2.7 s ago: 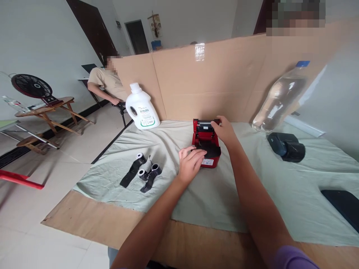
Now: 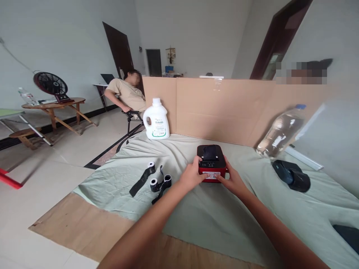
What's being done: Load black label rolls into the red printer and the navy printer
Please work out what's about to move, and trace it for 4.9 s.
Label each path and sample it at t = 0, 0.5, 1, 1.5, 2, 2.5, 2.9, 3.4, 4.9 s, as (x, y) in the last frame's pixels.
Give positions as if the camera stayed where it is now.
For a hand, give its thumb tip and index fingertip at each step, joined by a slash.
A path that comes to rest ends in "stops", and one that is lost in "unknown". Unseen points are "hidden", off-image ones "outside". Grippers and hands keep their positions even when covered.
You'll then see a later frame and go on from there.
red label printer: (211, 164) (157, 143) stops
navy label printer: (291, 176) (291, 176) (291, 176) (291, 176) (291, 172) (287, 170) (223, 165) (216, 170) (216, 177)
left hand: (208, 174)/(203, 161) (152, 149)/(149, 142) (151, 147)/(150, 141) (229, 211)/(229, 195) (230, 218)/(230, 200) (231, 219)/(230, 200) (232, 222)/(231, 203) (232, 223)/(232, 203) (209, 174)/(208, 174)
right hand: (216, 174)/(220, 154) (157, 150)/(165, 134) (163, 151)/(166, 139) (289, 189)/(295, 184) (291, 174)/(321, 171) (278, 173)/(306, 164) (219, 172)/(237, 157) (215, 171)/(234, 160) (228, 169)/(225, 163)

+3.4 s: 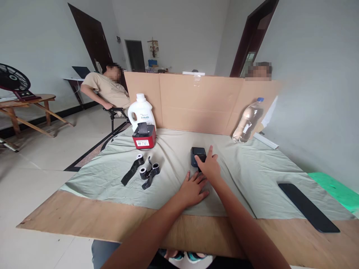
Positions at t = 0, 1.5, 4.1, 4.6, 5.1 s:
black label roll: (156, 168) (156, 168) (156, 168) (155, 169) (170, 155)
left hand: (209, 193)/(210, 179) (192, 160)/(191, 160) unknown
right hand: (196, 156)/(211, 146) (207, 153)/(205, 149) (161, 152)/(160, 149) (158, 169)/(156, 169) (168, 151)/(169, 150)

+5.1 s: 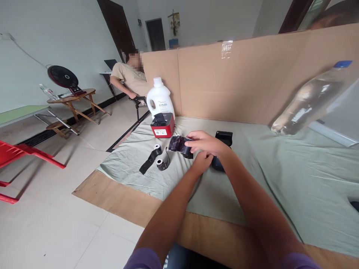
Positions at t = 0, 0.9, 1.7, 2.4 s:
navy label printer: (222, 153) (225, 158) (227, 161) (223, 156)
black label roll: (188, 148) (220, 150) (224, 158) hidden
left hand: (211, 154)/(215, 155) (210, 155)/(214, 148) (214, 162)/(221, 163) (215, 162)/(222, 163)
right hand: (185, 143)/(186, 143) (224, 150)/(222, 147) stops

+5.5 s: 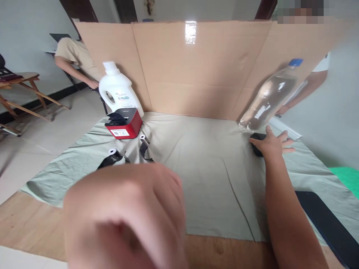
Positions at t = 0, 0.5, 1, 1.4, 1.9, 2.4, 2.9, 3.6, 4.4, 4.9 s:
red label printer: (124, 124) (123, 125) (119, 118) (176, 127) (188, 150) stops
left hand: outside/(157, 244) (108, 120)/(107, 120) (105, 119)/(108, 114) (151, 139)/(155, 118) (173, 153)/(175, 140) (172, 155)/(173, 141) (173, 157)/(172, 152) (170, 151)/(170, 156) (171, 154)/(173, 148) (173, 161)/(172, 147)
right hand: (250, 136)/(267, 127) (138, 129)/(141, 121) (117, 134)/(125, 110) (170, 148)/(197, 115) (185, 163)/(204, 141) (183, 164)/(203, 142) (183, 165)/(202, 143) (183, 165)/(201, 143) (194, 153)/(197, 138) (183, 141)/(181, 142)

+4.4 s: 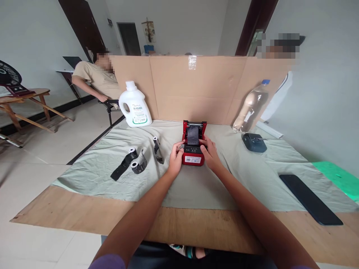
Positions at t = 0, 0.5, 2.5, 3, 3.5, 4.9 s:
black label roll: (134, 153) (134, 153) (134, 153) (134, 153) (134, 151) (191, 142)
black label roll: (193, 140) (191, 138) (137, 127) (147, 141) stops
right hand: (201, 146)/(202, 135) (192, 137)/(189, 139) (136, 127)/(135, 124) (148, 142)/(146, 140) (134, 152)/(131, 150) (192, 143)/(188, 141)

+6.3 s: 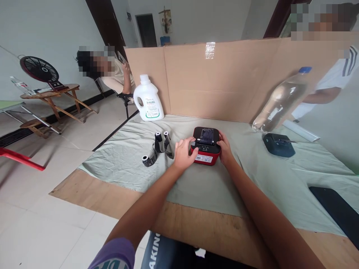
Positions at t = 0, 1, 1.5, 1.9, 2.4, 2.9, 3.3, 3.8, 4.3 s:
black label roll: (146, 161) (146, 161) (146, 161) (146, 161) (146, 161) (146, 161) (141, 165) (142, 172) (142, 172)
black label roll: (167, 136) (167, 136) (167, 136) (167, 136) (167, 136) (167, 136) (167, 136) (167, 136) (158, 142)
black label roll: (158, 137) (158, 137) (158, 136) (160, 143) (139, 147) (128, 162) hidden hidden hidden
left hand: (196, 149)/(195, 140) (191, 147)/(192, 140) (160, 138)/(160, 132) (163, 142)/(162, 138) (140, 150)/(139, 142) (136, 162)/(135, 150) (142, 167)/(146, 161) (165, 144)/(162, 134) (161, 146)/(162, 142)

